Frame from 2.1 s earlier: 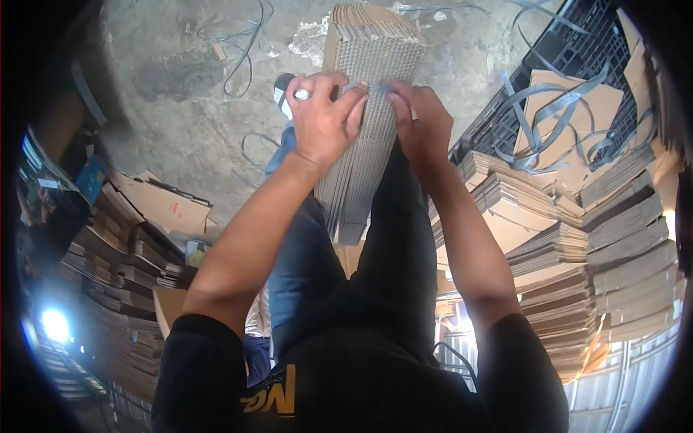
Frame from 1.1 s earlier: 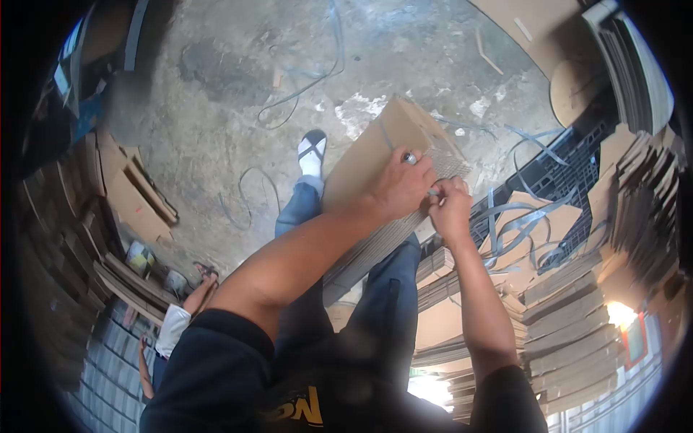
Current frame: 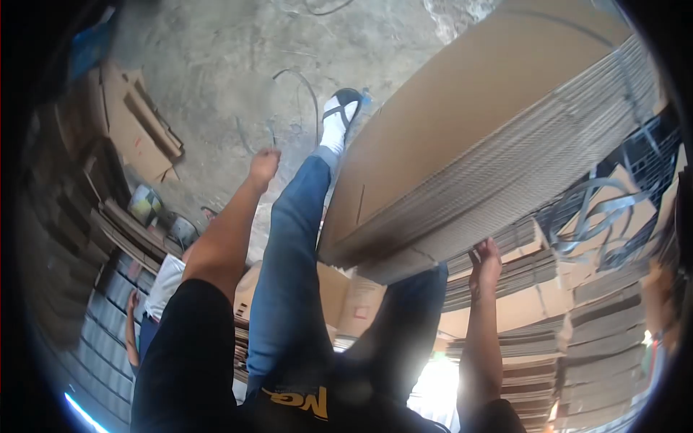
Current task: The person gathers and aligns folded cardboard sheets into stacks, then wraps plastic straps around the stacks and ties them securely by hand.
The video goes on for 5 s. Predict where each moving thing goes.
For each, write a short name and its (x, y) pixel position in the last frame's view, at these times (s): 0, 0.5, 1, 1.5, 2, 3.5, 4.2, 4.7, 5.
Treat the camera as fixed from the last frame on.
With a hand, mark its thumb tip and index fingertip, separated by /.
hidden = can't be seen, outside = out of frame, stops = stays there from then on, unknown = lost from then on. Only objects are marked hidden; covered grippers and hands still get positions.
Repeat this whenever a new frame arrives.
bundle of folded cardboard sheets: (482, 157) (482, 157) (499, 131) (491, 131) (507, 145) (455, 215) (393, 248) (384, 268) (385, 289)
gray plastic strap: (281, 76) (268, 90) (396, 93) (403, 98) (426, 82) (314, 300) (415, 242) (307, 185) (307, 185)
left hand: (278, 151)/(278, 153) (310, 78)/(305, 85) (395, 169)/(401, 161) (413, 138)/(410, 139) (473, 128)/(473, 115) (179, 249)/(179, 252) (360, 150)/(366, 139) (414, 237)/(430, 242) (370, 251)/(388, 239)
right hand: (489, 239)/(483, 235) (427, 228)/(418, 220) (440, 213)/(428, 201) (491, 198)/(477, 179) (512, 182)/(494, 161) (418, 373)/(415, 374) (455, 229)/(454, 207) (465, 270)/(446, 256) (432, 291)/(425, 265)

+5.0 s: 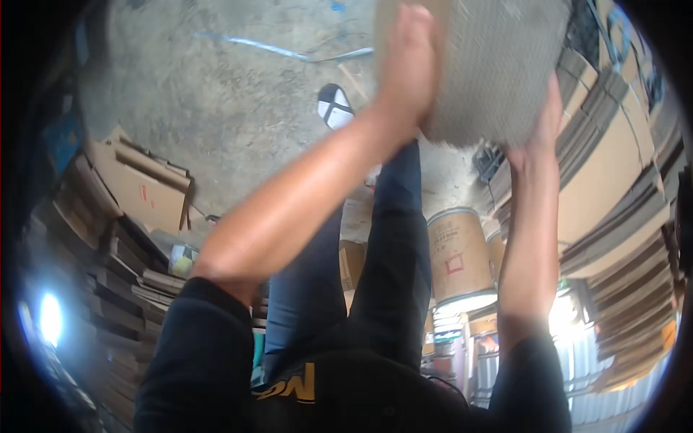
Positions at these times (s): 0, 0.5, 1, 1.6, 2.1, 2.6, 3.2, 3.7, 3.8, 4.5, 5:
bundle of folded cardboard sheets: (482, 60) (436, 70) (448, 106) (405, 88) (477, 94) stops
gray plastic strap: (309, 57) (309, 57) (309, 57) (309, 57) (482, 95) (283, 69) (341, 73) (308, 87) (301, 89) (489, 137) (468, 131)
small red and white container: (371, 176) (371, 176) (371, 176) (396, 196) hidden hidden hidden hidden hidden (426, 234) (426, 234)
left hand: (416, 9)/(436, 26) (383, 92)/(381, 76) (317, 116)/(324, 117) (305, 119)/(300, 124) (349, 60)/(343, 49) (347, 58)/(345, 54) (338, 65)/(320, 68) (303, 124)/(272, 121) (296, 133)/(261, 129) (450, 154)/(428, 167) (461, 153)/(474, 134)
right hand: (542, 63)/(507, 47) (480, 108)/(460, 95) (431, 175)/(430, 174) (386, 186)/(387, 182) (454, 68)/(456, 58) (466, 71)/(465, 65) (487, 99)/(482, 94) (503, 128)/(501, 142) (505, 128)/(502, 142) (502, 159)/(499, 166) (487, 159)/(477, 164)

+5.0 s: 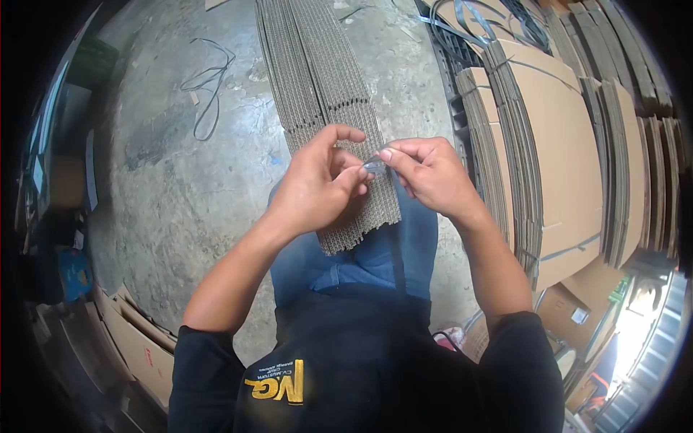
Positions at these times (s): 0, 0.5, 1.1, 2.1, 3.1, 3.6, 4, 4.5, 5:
bundle of folded cardboard sheets: (323, 97) (323, 97) (323, 97) (323, 97) (323, 97) (332, 100) (339, 94) (344, 96) (338, 97)
gray plastic strap: (372, 161) (378, 156) (372, 160) (373, 158) (394, 166) (373, 171) (377, 165) (389, 173) (383, 169)
left hand: (358, 167)/(360, 145) (363, 155)/(361, 134) (357, 168)/(356, 162) (351, 173)/(353, 165) (379, 176)/(383, 169) (386, 188)/(384, 183) (393, 175)/(381, 181) (392, 179)/(383, 178) (381, 177)/(378, 175)
right hand: (384, 153)/(388, 173) (387, 157)/(375, 167) (380, 153)/(376, 162) (405, 172)/(408, 193) (403, 184)/(408, 203) (386, 174)/(391, 189) (412, 186)/(403, 164) (409, 180)/(409, 178) (401, 175)/(407, 170)

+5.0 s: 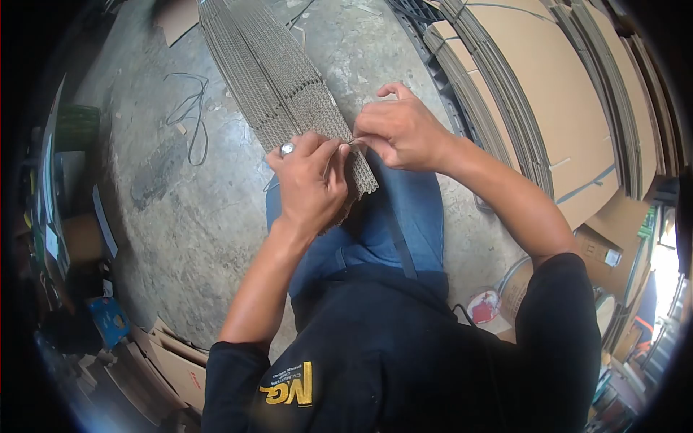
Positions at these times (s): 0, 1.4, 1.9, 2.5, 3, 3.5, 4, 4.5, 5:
bundle of folded cardboard sheets: (276, 87) (272, 77) (273, 72) (275, 75) (268, 65) stops
gray plastic strap: (353, 142) (285, 174) (288, 171) (296, 168) (318, 156) (325, 155) (331, 153) (330, 143) (335, 148)
left hand: (343, 148)/(341, 148) (320, 149)/(314, 140) (321, 139)/(317, 134) (319, 146)/(310, 143) (325, 145)/(312, 145) (324, 154)/(316, 129) (325, 147)/(324, 139) (323, 147)/(320, 144) (321, 159)/(316, 152)
right hand: (363, 142)/(367, 135) (315, 177)/(305, 170) (304, 166)/(295, 155) (320, 167)/(313, 154) (321, 169)/(321, 171) (330, 157)/(331, 165) (333, 160)/(330, 166) (330, 155)/(336, 162) (341, 147)/(351, 160)

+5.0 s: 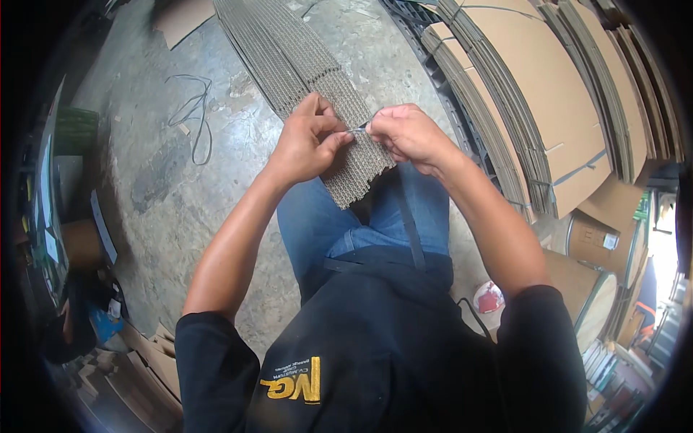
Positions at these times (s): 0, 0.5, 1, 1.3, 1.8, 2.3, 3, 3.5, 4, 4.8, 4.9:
bundle of folded cardboard sheets: (292, 67) (292, 67) (292, 67) (292, 67) (292, 67) (292, 67) (292, 67) (292, 67) (278, 54) (287, 56) (289, 58)
gray plastic strap: (361, 128) (357, 112) (369, 110) (363, 115) (375, 112) (369, 124) (366, 130) (367, 134) (364, 125) (363, 112) (363, 113)
left hand: (346, 138)/(341, 132) (348, 130)/(348, 119) (357, 126)/(351, 124) (355, 126)/(350, 114) (348, 68)/(352, 52) (362, 128)/(346, 57) (359, 142)/(332, 66) (359, 141)/(334, 68) (361, 132)/(350, 74) (352, 123)/(374, 76) (346, 127)/(377, 90)
right hand: (367, 126)/(376, 137) (362, 111)/(362, 118) (375, 122)/(365, 115) (366, 117)/(367, 126) (379, 114)/(370, 123) (381, 112)/(371, 122) (376, 115)/(366, 125) (376, 113)/(368, 121) (373, 122)/(369, 126) (370, 111)/(369, 115) (371, 110)/(370, 116)

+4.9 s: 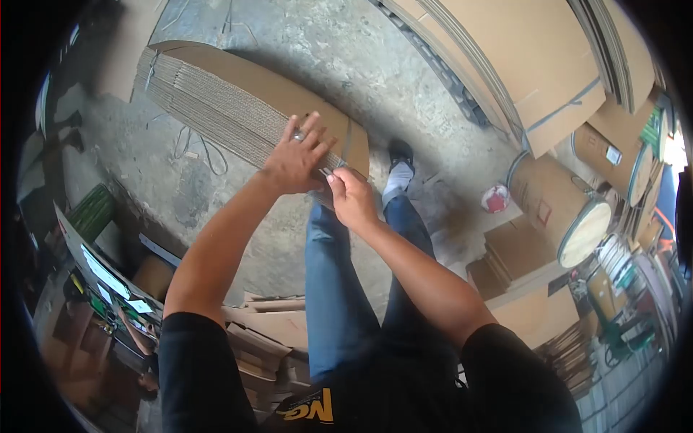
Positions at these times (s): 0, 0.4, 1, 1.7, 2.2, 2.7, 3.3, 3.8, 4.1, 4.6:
bundle of folded cardboard sheets: (249, 110) (243, 105) (246, 104) (244, 100) (264, 110) (265, 107) (253, 106) (243, 100) (242, 100) (236, 100)
gray plastic strap: (328, 172) (328, 159) (330, 164) (332, 157) (336, 165) (326, 162) (329, 164) (320, 160) (325, 160) (338, 163)
left hand: (322, 183)/(331, 137) (321, 178)/(332, 139) (327, 175)/(329, 150) (327, 168)/(331, 142) (335, 163)/(337, 144) (322, 163)/(332, 146) (329, 165)/(329, 150) (315, 169)/(328, 148) (322, 169)/(326, 157) (326, 169)/(327, 151)
right hand: (332, 175)/(334, 174) (328, 168)/(328, 173) (324, 181)/(324, 182) (309, 176)/(308, 171) (439, 198)/(432, 190) (418, 203)/(406, 196) (333, 182)/(333, 167) (321, 168)/(320, 172) (330, 166)/(328, 167) (348, 153)/(350, 158)

